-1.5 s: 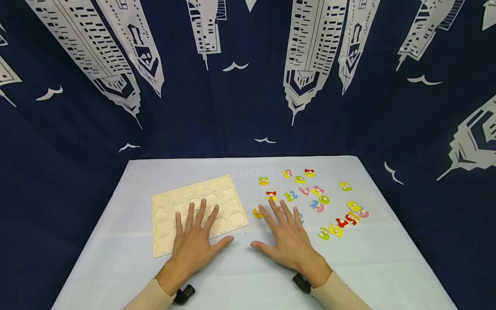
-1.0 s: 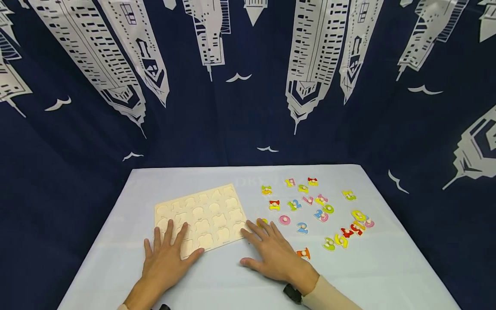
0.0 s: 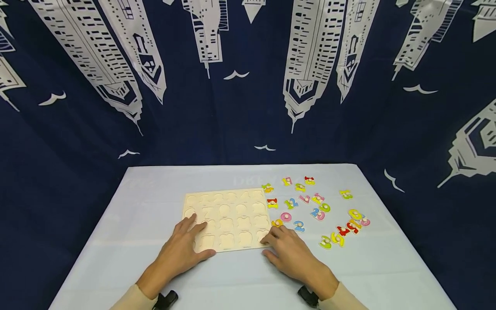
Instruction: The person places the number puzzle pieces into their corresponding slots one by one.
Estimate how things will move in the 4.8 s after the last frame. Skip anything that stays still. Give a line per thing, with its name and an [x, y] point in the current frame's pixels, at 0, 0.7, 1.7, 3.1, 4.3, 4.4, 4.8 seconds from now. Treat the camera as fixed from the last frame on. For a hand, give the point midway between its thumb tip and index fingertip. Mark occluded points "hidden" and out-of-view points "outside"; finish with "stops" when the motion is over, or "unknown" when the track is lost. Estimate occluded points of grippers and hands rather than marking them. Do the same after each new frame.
wooden puzzle board: [227, 220] [239, 222] stops
pink number 0 piece: [286, 217] [286, 217] [289, 217] [218, 199] [202, 201] stops
right hand: [269, 249] [293, 225] [293, 218] [223, 198] [206, 202] [206, 201] [223, 199]

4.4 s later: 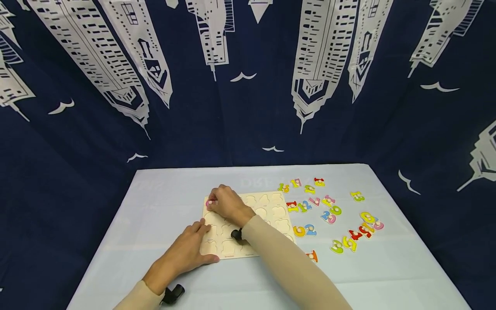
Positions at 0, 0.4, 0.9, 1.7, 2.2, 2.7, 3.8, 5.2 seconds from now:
orange number 1 piece: [312, 256] [312, 256] [312, 256] [312, 256] [312, 256] [312, 258] [306, 254] [247, 204]
right hand: [214, 204] [231, 203] [260, 209] [310, 249] [320, 263] [317, 260] [311, 256] [250, 203]

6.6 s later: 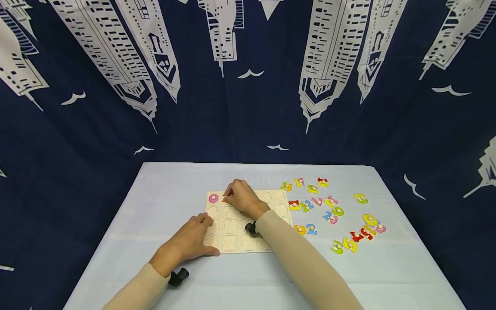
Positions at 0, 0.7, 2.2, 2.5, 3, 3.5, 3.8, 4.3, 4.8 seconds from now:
blue number 2 piece: [312, 229] [312, 229] [312, 229] [312, 228] [312, 228] [302, 219] [285, 212] [257, 203] [243, 200]
right hand: [230, 199] [247, 199] [316, 230] [316, 229] [317, 228] [307, 219] [291, 211] [262, 202] [247, 198]

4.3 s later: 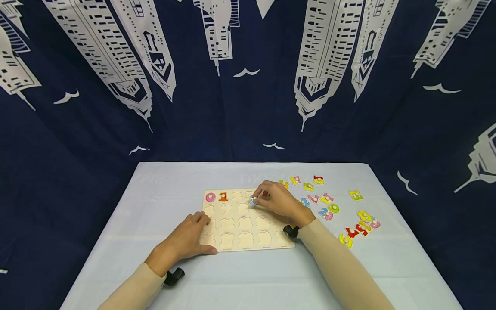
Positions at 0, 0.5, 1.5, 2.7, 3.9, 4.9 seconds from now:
blue number 2 piece: [253, 201] [239, 198] stops
right hand: [259, 200] [244, 197] [242, 197] [294, 208] [364, 206] [372, 212]

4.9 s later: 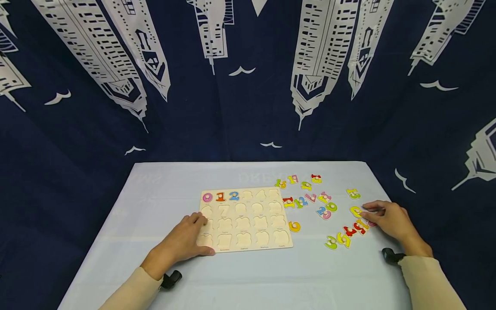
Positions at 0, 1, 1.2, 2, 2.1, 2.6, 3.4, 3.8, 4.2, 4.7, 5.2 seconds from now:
green number 3 piece: [331, 242] [331, 242] [331, 242] [331, 242] [331, 242] [331, 242] [307, 221] [277, 204] [259, 200] [247, 196] [246, 196]
yellow rounded number piece: [357, 212] [352, 209] [350, 209] [346, 209] stops
right hand: [369, 210] [361, 211] [358, 211] [354, 209] [350, 212] [338, 242] [313, 221] [283, 202] [264, 197] [251, 194] [253, 196]

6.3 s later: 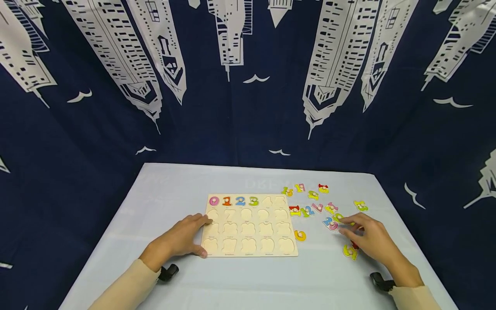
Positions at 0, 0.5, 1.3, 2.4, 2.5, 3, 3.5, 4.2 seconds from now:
red number 4 piece: [355, 245] [355, 243] [351, 239] [291, 208] [286, 205] [268, 202] stops
right hand: [344, 228] [361, 241] [357, 238] [295, 207] [290, 205] [273, 201] stops

